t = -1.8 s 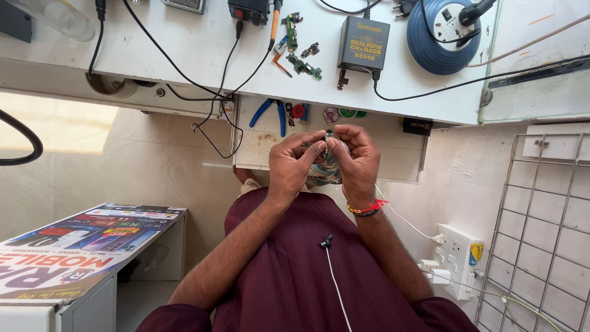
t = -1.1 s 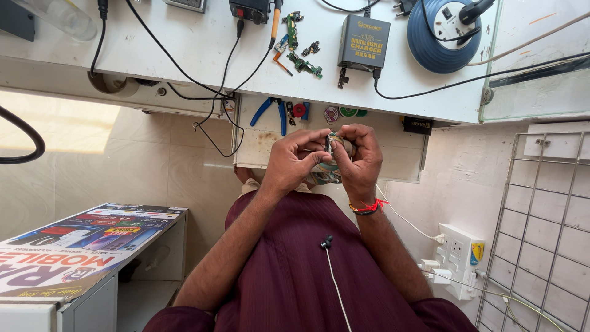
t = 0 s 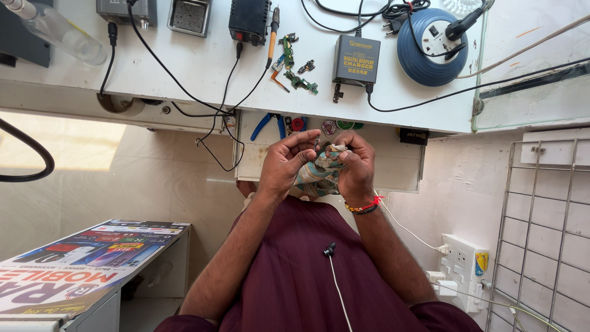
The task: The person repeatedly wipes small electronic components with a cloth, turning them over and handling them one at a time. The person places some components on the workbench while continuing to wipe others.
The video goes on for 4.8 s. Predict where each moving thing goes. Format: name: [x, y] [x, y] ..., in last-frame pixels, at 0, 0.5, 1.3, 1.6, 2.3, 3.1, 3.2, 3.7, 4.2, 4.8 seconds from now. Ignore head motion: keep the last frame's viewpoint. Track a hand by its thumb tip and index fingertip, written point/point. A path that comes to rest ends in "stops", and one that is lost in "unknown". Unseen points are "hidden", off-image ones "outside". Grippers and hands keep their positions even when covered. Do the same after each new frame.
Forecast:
small dark circuit board: [318, 146] [318, 144] [321, 144] [322, 143] [319, 153] [317, 152] [317, 150] [316, 148] [307, 152] [311, 152]
left hand: [316, 153]/[317, 132] [318, 155]/[318, 133] [319, 156]/[319, 136] [320, 154]/[321, 137] [319, 163]/[321, 143] [319, 163]/[321, 144] [321, 163]/[321, 142] [320, 162]/[321, 140] [312, 161]/[311, 147] [308, 161]/[308, 152]
right hand: [342, 154]/[340, 152] [326, 145]/[325, 140] [334, 144]/[331, 141] [333, 142]/[330, 140] [328, 151]/[326, 150] [330, 152]/[327, 149] [329, 150]/[327, 148] [332, 145]/[329, 143] [326, 151]/[325, 147] [318, 161]/[315, 157]

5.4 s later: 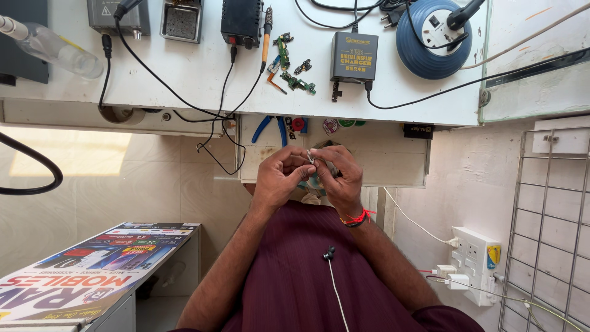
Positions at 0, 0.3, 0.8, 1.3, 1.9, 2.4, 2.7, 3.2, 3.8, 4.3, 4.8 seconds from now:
striped cloth: [312, 184] [326, 169] [315, 182] [307, 183] [304, 182] [315, 192] [317, 191] [326, 188] [333, 184] [318, 191] [321, 192]
small dark circuit board: [310, 158] [312, 163] [314, 153] [305, 153] [297, 150] [300, 151] [306, 150] [318, 153] [322, 153] [314, 154] [312, 158]
left hand: [312, 166]/[309, 157] [319, 174]/[316, 156] [314, 165]/[316, 145] [305, 159]/[306, 139] [301, 159]/[299, 140] [303, 159]/[302, 144] [306, 155]/[305, 141] [319, 161]/[319, 144] [315, 161]/[324, 147] [314, 157]/[314, 143] [311, 163]/[311, 151]
right hand: [317, 160]/[315, 152] [331, 139]/[328, 134] [317, 154]/[318, 150] [309, 155]/[308, 152] [304, 156]/[302, 151] [307, 155]/[307, 152] [312, 159]/[312, 154] [326, 151]/[327, 144] [333, 149]/[345, 152] [322, 159]/[321, 156] [317, 154]/[317, 152]

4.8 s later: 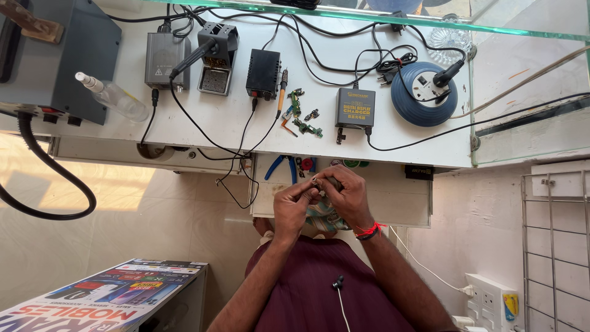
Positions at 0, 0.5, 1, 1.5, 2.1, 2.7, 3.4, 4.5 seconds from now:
right hand: [320, 179]/[320, 177] [318, 179]/[318, 176] [323, 180]/[322, 178] [322, 181]/[321, 178] [317, 191]/[314, 178] [320, 184]/[317, 178] [315, 181]/[315, 177] [314, 177]/[314, 177]

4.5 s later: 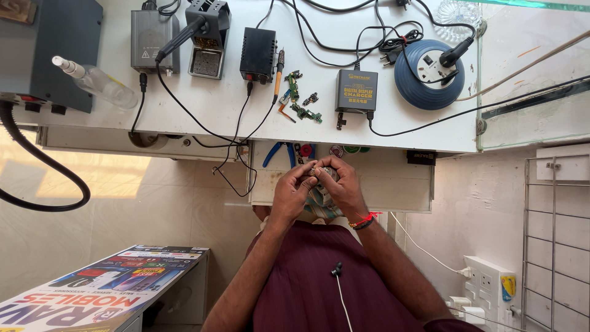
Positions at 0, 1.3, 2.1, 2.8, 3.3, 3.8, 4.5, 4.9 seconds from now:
striped cloth: [320, 200] [319, 200] [320, 202] [325, 205] [318, 206] [317, 198] [331, 186] [336, 192]
small dark circuit board: [313, 171] [316, 173] [319, 174] [321, 172] [307, 177] [307, 178] [284, 160] [290, 157]
left hand: [317, 178]/[316, 161] [318, 181]/[318, 163] [323, 181]/[325, 165] [322, 181]/[321, 166] [304, 183]/[312, 169] [302, 179]/[304, 173] [276, 165]/[278, 155] [285, 160]/[287, 153]
right hand: [317, 169]/[316, 169] [323, 166]/[323, 164] [330, 176]/[329, 173] [325, 176]/[325, 173] [314, 183]/[313, 175] [318, 180]/[315, 175] [373, 185]/[374, 178] [395, 195]/[397, 187]

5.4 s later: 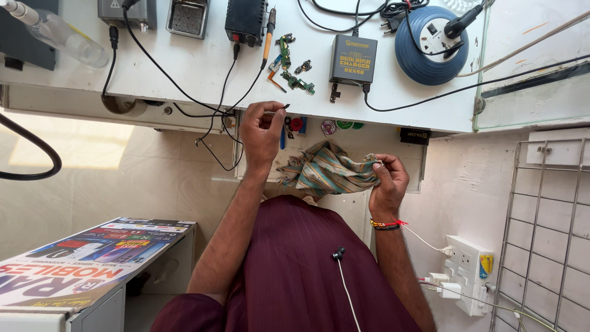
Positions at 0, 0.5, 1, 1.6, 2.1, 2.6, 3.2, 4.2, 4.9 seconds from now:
striped cloth: [328, 172] [346, 173] [334, 174] [322, 171] [313, 173] [304, 174] [305, 180] [301, 177] [311, 174]
small dark circuit board: [283, 108] [337, 93] [332, 91] stops
small green circuit board: [306, 87] [306, 87] [313, 88] [325, 112] [310, 145] [300, 144] [304, 156] [301, 153] [313, 157]
left hand: [284, 109]/[282, 105] [348, 100]/[342, 93] [314, 96]/[314, 79] [321, 112]/[323, 114] [304, 150]/[306, 145] [292, 154]/[293, 153] [298, 165]/[295, 166] [295, 159]/[295, 160] [305, 163]/[306, 160]
right hand: [377, 164]/[378, 156] [381, 169]/[379, 163] [366, 170]/[364, 165] [347, 154]/[346, 147] [311, 146]/[313, 145] [307, 146]/[306, 141] [302, 155]/[301, 151] [301, 154]/[300, 148] [312, 149]/[312, 144]

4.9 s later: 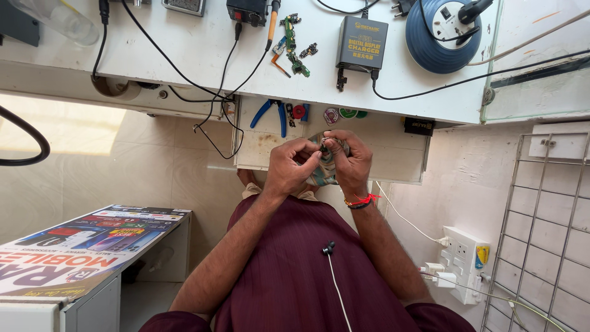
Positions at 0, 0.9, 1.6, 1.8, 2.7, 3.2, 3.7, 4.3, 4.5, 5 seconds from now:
striped cloth: [325, 165] [327, 169] [329, 165] [339, 157] [332, 166] [330, 165] [321, 166] [319, 164] [333, 156] [327, 163]
small green circuit board: [323, 148] [323, 145] [317, 147] [319, 149] [331, 144] [325, 141] [318, 135] [318, 135] [321, 140] [321, 143]
left hand: [319, 154]/[319, 151] [320, 151]/[323, 142] [319, 155]/[321, 142] [320, 156]/[321, 143] [326, 145]/[326, 139] [322, 146]/[320, 144] [316, 140]/[313, 140] [317, 140]/[312, 141] [314, 140]/[309, 141] [315, 145]/[314, 141]
right hand: [327, 140]/[326, 135] [333, 148]/[333, 141] [330, 144]/[331, 140] [358, 131]/[355, 128] [340, 140]/[338, 137] [330, 142]/[332, 138] [330, 139]/[327, 128] [325, 133]/[325, 124] [356, 120]/[352, 113] [341, 127]/[338, 119]

